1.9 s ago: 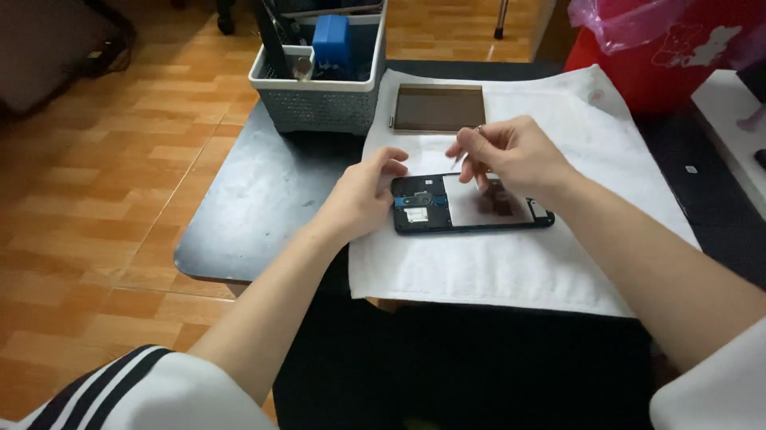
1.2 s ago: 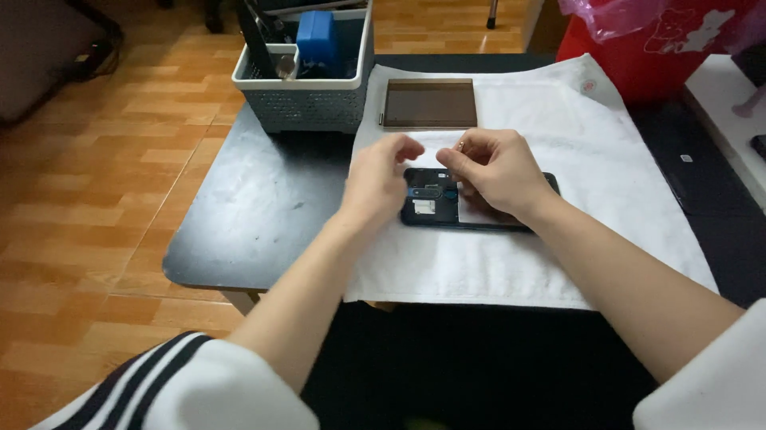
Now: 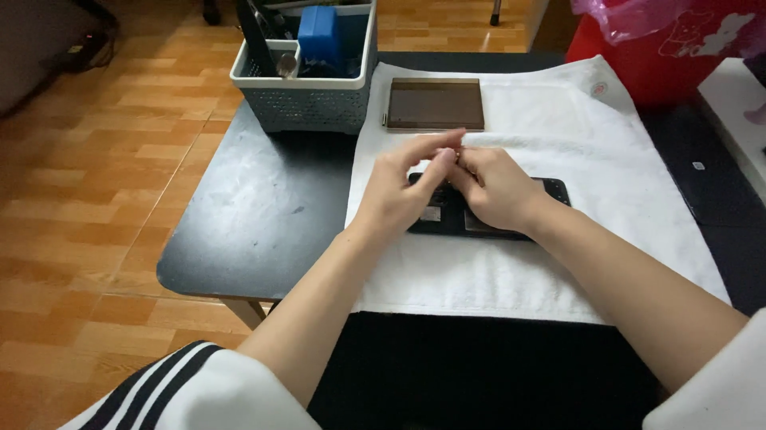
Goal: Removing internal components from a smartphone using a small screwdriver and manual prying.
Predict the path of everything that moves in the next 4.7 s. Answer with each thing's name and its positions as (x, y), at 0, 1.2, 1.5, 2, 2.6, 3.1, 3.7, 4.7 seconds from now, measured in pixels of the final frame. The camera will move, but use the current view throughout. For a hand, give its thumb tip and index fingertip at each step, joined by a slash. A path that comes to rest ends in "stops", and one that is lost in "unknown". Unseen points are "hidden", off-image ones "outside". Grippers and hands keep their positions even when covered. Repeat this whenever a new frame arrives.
left hand: (452, 152)/(466, 131) (453, 153)/(458, 152) (452, 155)/(454, 154) (453, 149)/(458, 134) (465, 154)/(456, 150) (445, 158)/(453, 158) (456, 154)/(462, 144) (416, 168)/(436, 159)
right hand: (434, 157)/(447, 184) (438, 174)/(452, 179) (441, 177)/(451, 177) (438, 171)/(436, 182) (435, 177)/(448, 186) (437, 176)/(435, 185) (430, 169)/(430, 180) (446, 171)/(449, 175)

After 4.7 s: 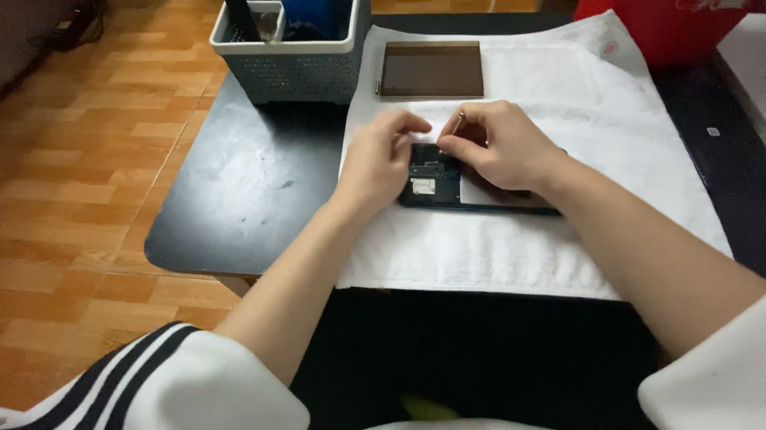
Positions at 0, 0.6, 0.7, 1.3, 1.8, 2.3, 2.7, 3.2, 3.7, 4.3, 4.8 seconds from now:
opened black smartphone: (483, 183) (483, 183) (483, 183) (483, 183) (483, 183) (483, 183) (483, 183) (486, 177) (494, 123) (478, 158) (478, 140)
small metal screwdriver bit: (454, 129) (440, 138) (437, 140) (423, 150) (419, 148) (419, 144) (419, 141) (479, 122) (547, 101) (522, 143) (528, 124)
left hand: (408, 138)/(429, 128) (416, 146)/(420, 131) (417, 142)/(420, 130) (415, 147)/(420, 132) (416, 148)/(419, 134) (416, 147)/(419, 134) (421, 159)/(423, 145) (425, 196)/(438, 130) (439, 129)/(467, 115) (408, 172)/(443, 160) (423, 144)/(451, 128)
right hand: (440, 140)/(442, 145) (418, 124)/(432, 148) (428, 127)/(462, 142) (443, 150)/(442, 150) (439, 147)/(429, 138) (439, 145)/(422, 139) (442, 144)/(422, 145) (548, 112)/(516, 115) (540, 146)/(522, 117) (548, 176)/(504, 149) (558, 159)/(516, 137)

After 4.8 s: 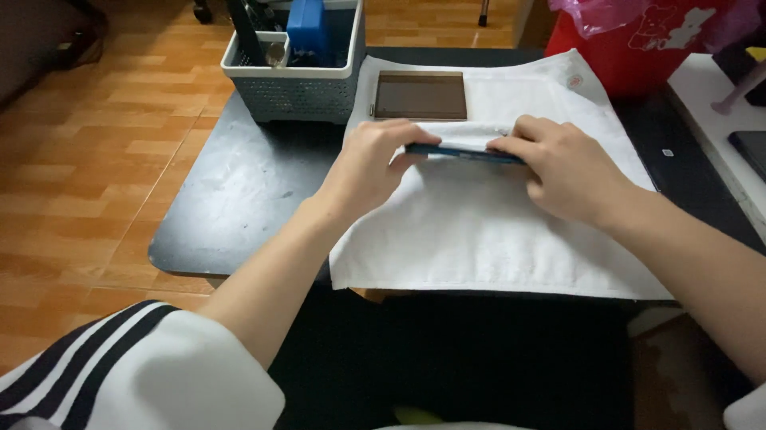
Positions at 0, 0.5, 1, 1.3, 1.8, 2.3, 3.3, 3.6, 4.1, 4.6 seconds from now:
opened black smartphone: (464, 153) (482, 193) (479, 201) stops
small metal screwdriver bit: (506, 136) (502, 137) (498, 138) (503, 156) (513, 159) stops
small gray and white magnet block: hidden hidden hidden hidden hidden hidden (440, 156) (434, 180) (433, 180) (443, 163)
left hand: (416, 155)/(441, 141) (419, 161)/(422, 164) (462, 163)/(439, 142) (464, 167)/(441, 145) (462, 167)/(439, 148) (455, 162)/(440, 149) (397, 167)/(417, 161) stops
right hand: (535, 171)/(498, 151) (518, 130)/(501, 113) (493, 137)/(487, 135) (500, 159)/(491, 160) unknown

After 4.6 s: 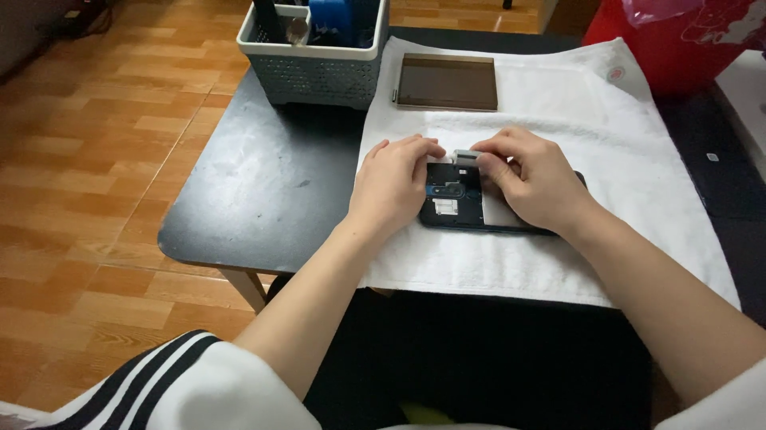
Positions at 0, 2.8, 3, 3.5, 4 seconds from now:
small metal screwdriver bit: (547, 159) (547, 159) (547, 159) (529, 151) (434, 161)
left hand: (419, 162)/(439, 152) (438, 141)/(445, 142) (422, 149)/(442, 151) stops

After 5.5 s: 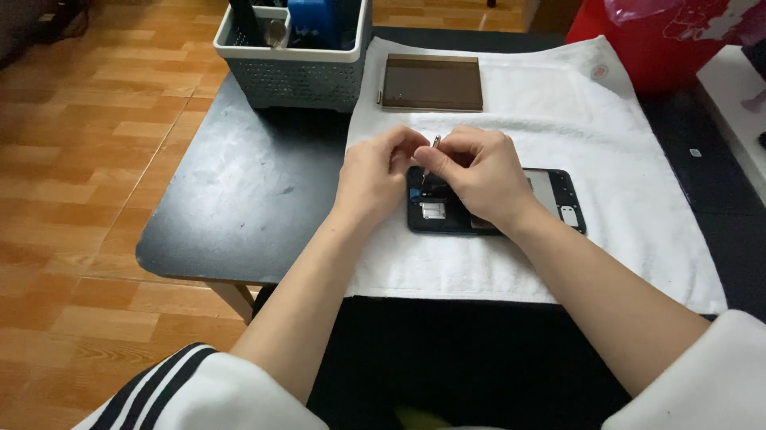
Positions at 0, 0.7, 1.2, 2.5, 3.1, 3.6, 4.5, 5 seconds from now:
left hand: (404, 158)/(426, 145) (395, 157)/(425, 146) (400, 156)/(426, 144) (436, 155)/(433, 146) (434, 153)/(442, 139) (432, 156)/(429, 143) (430, 149)/(438, 131) (431, 152)/(433, 140)
right hand: (417, 150)/(429, 170) (406, 168)/(429, 179) (409, 165)/(430, 181) (415, 159)/(434, 168) (420, 170)/(430, 176) (419, 166)/(434, 161) (414, 166)/(414, 175) (408, 166)/(425, 161)

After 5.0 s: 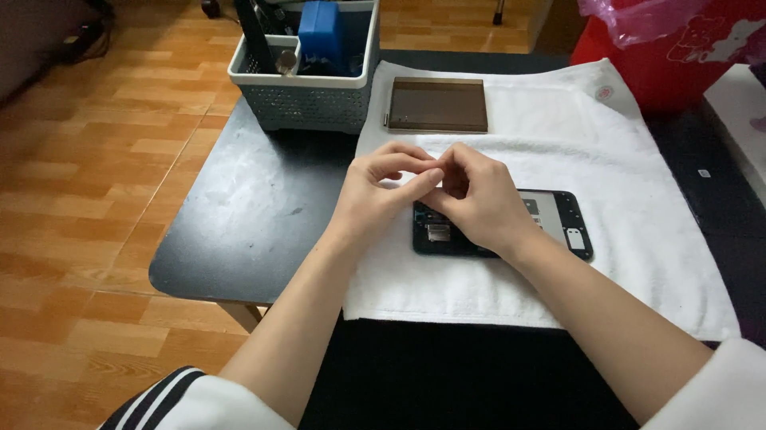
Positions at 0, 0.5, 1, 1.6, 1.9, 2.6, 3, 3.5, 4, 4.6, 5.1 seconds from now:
small metal screwdriver bit: hidden (441, 186) hidden hidden hidden hidden hidden hidden (491, 188) (491, 205) (480, 204)
left hand: (438, 175)/(440, 163) (372, 129)/(403, 136) (378, 135)/(404, 139) (381, 137)/(405, 139) (384, 138)/(406, 141) (402, 151)/(416, 152) (406, 154)/(418, 158) (398, 154)/(411, 158) (421, 174)/(429, 159) (412, 182)/(435, 156) (375, 175)/(403, 152)
right hand: (416, 188)/(433, 183) (426, 191)/(435, 197) (428, 186)/(431, 206) (425, 190)/(423, 191) (429, 192)/(428, 194) (436, 195)/(424, 182) (433, 187)/(425, 189) (436, 193)/(414, 179) (483, 178)/(485, 176) (473, 210)/(493, 214) (461, 206)/(486, 210)

